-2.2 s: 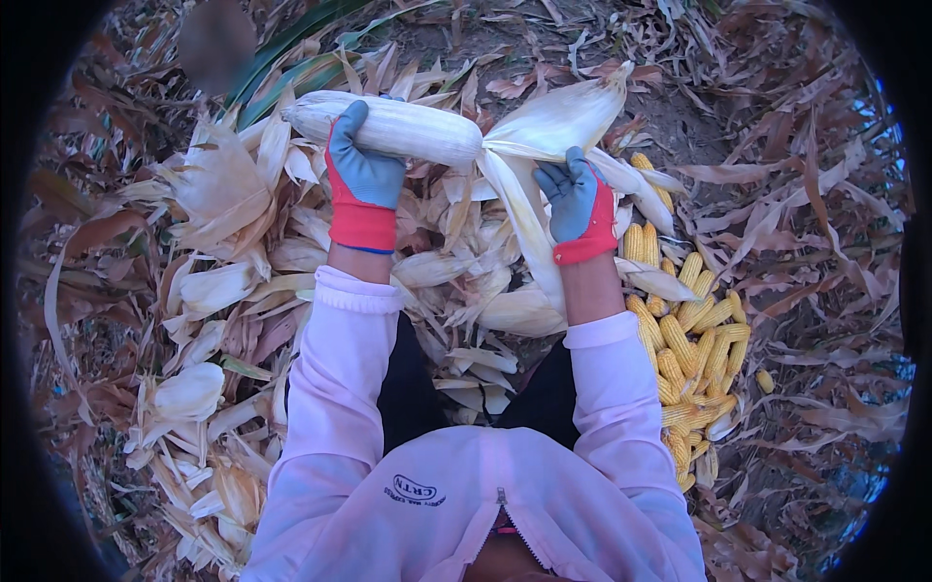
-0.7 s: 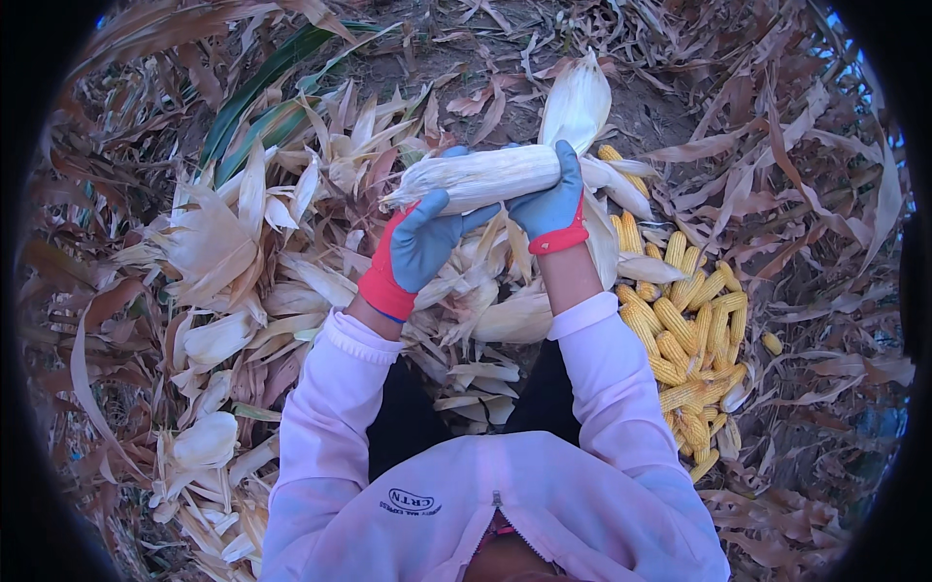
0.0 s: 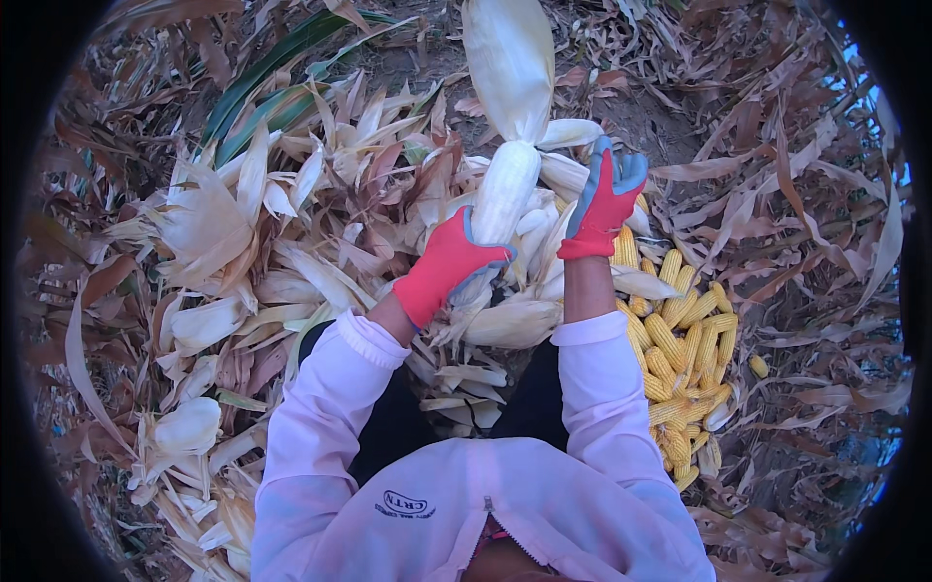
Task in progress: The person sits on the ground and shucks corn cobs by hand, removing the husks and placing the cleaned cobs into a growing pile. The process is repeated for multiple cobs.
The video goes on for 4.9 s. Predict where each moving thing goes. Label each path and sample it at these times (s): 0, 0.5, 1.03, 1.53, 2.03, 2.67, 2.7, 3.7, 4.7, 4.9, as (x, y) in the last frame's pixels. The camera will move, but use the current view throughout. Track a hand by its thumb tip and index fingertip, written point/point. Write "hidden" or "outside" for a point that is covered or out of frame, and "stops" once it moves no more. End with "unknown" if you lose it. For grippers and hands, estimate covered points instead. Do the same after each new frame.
corn cob, white husk over yellow kernels: (498, 211) (510, 240) (518, 245) (468, 193) (468, 193) (527, 238) (526, 238) (515, 224) (504, 222) (504, 223)
broad cream husk bunch: (510, 65) (565, 109) (626, 164) (640, 185) (274, 203) stops
pale husk leaf: hidden hidden hidden hidden hidden (653, 118) (653, 120) (648, 212) (396, 166) (396, 166)
left hand: (509, 258)/(488, 217) (499, 281)/(480, 239) (512, 292)/(505, 248) (497, 207)/(490, 194) (484, 205)/(500, 200) (528, 276)/(520, 235) (527, 276)/(518, 236) (516, 231)/(542, 238) (485, 202)/(483, 197) (476, 176)/(491, 183)
right hand: (595, 147)/(621, 143) (541, 161)/(568, 138) (629, 161)/(631, 179) (638, 169)/(619, 149) (530, 160)/(506, 172) (575, 155)/(561, 151) (578, 156)/(564, 150) (634, 183)/(624, 169) (526, 167)/(498, 166) (526, 164)/(499, 163)

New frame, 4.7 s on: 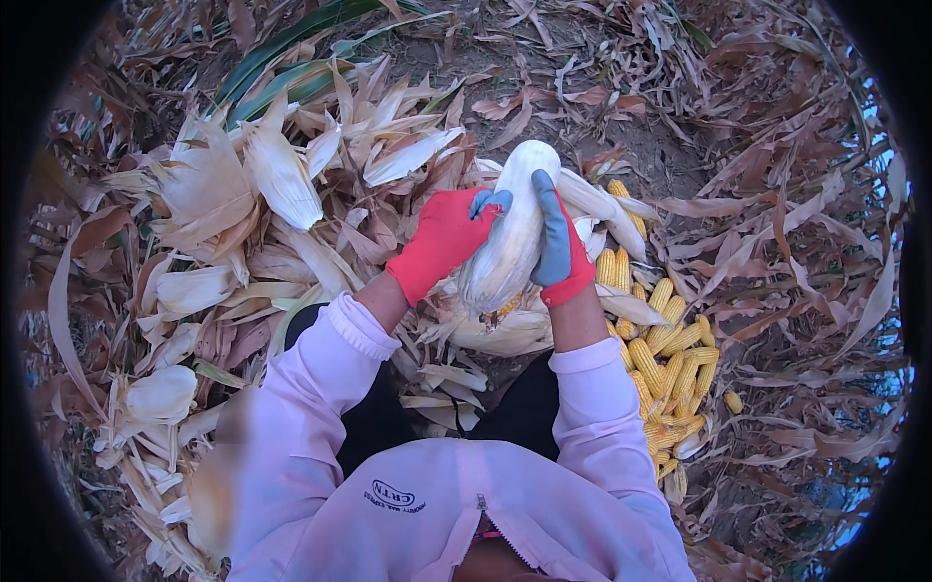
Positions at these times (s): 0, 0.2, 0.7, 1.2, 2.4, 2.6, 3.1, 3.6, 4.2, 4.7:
corn cob, white husk over yellow kernels: (514, 228) (515, 230) (466, 261) (542, 203) (567, 232) (542, 177) (517, 156) (650, 205) hidden hidden
thin inner husk leaf: (498, 247) (498, 238) (433, 89) (604, 94) (667, 221) (634, 219) hidden hidden hidden hidden
left hand: (499, 205)/(496, 200) (495, 179)/(507, 188) (373, 99)/(406, 93) (542, 242)/(542, 217) (556, 291)/(557, 262) (551, 256)/(559, 229) (520, 217)/(517, 179) (501, 220)/(497, 224) (482, 198)/(477, 198) (508, 202)/(496, 189)
right hand: (545, 177)/(515, 172) (547, 174)/(516, 169) (458, 219)/(445, 223) (571, 167)/(544, 168) (659, 199)/(670, 193) (631, 194)/(633, 190) (591, 149)/(521, 133) (692, 209)/(656, 179) (606, 305)/(608, 289) (508, 346)/(508, 308)

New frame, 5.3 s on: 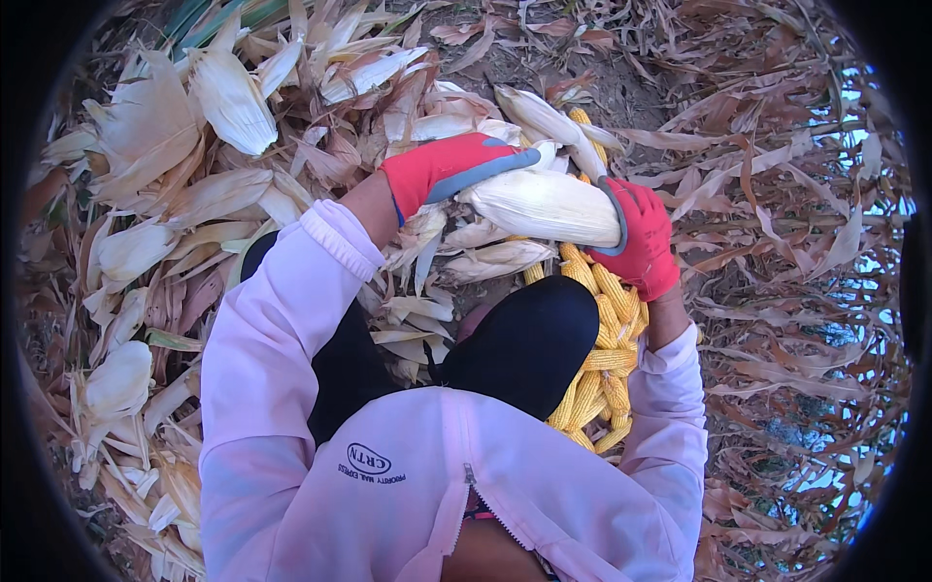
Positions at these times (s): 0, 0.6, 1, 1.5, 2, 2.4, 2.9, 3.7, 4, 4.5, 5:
plump corn cob in cream husk: (546, 207) (552, 84) (533, 80) (505, 60) (381, 46) (406, 39) (438, 63) (396, 14) (446, 13) (545, 135) (554, 117)
tan outer husk leaf: hidden hidden hidden (556, 119) (535, 54) (515, 73) (577, 81) outside hidden hidden hidden
left hand: (529, 165)/(530, 158) (542, 163)/(541, 106) (511, 163)/(488, 95) (480, 81)/(493, 81) (365, 26)/(379, 25) (400, 33)/(413, 28) (423, 49)/(445, 47) (349, 5)/(415, 9) (391, 16)/(443, 23) (483, 117)/(489, 116) (501, 127)/(488, 100)
right hand: (591, 242)/(602, 182) (615, 106)/(569, 87) (545, 103)/(518, 103) (592, 109)/(564, 94) (606, 112)/(563, 81) (510, 102)/(456, 89) (546, 112)/(520, 85) (530, 61)/(502, 51) (512, 85)/(465, 75) (565, 84)/(527, 74) (557, 84)/(556, 80)

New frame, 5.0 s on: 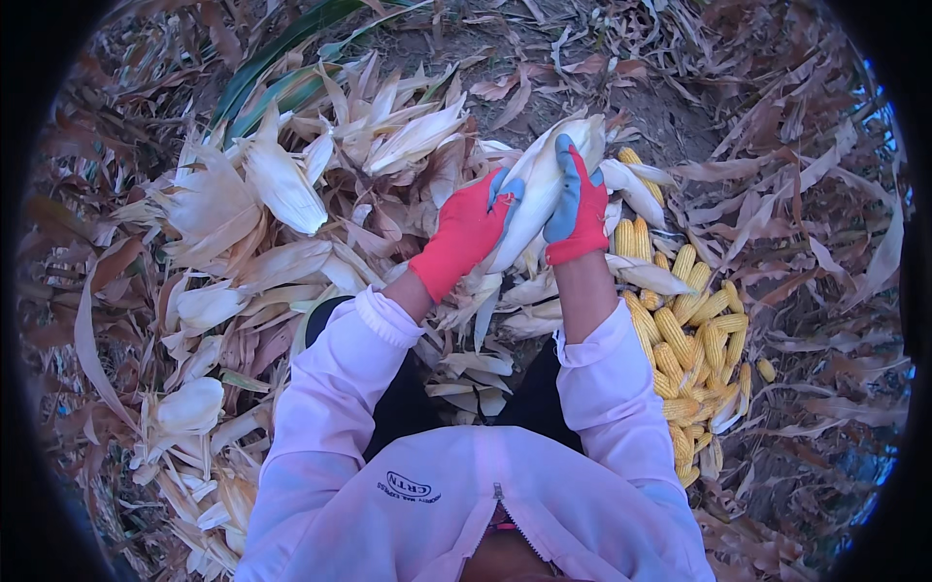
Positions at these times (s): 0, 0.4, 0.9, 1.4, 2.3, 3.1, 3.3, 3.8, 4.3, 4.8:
plump corn cob in cream husk: (539, 194) (537, 189) (541, 175) (512, 210) (472, 173) (459, 200) (455, 192) (390, 151) (398, 148) (481, 162)
left hand: (519, 197)/(506, 170) (492, 172)/(490, 177) (536, 221)/(518, 147) (510, 192)/(520, 166) (439, 175)/(460, 143) (474, 186)/(481, 164) (454, 166)/(465, 155) (337, 116)/(353, 112) (359, 120)/(366, 108) (367, 121)/(442, 112)
right hand: (566, 143)/(571, 135) (573, 148)/(565, 131) (566, 139)/(567, 131) (590, 131)/(567, 121) (529, 156)/(503, 138) (496, 180)/(495, 160) (524, 158)/(511, 149) (665, 144)/(620, 113) (479, 172)/(481, 152) (613, 137)/(615, 129)

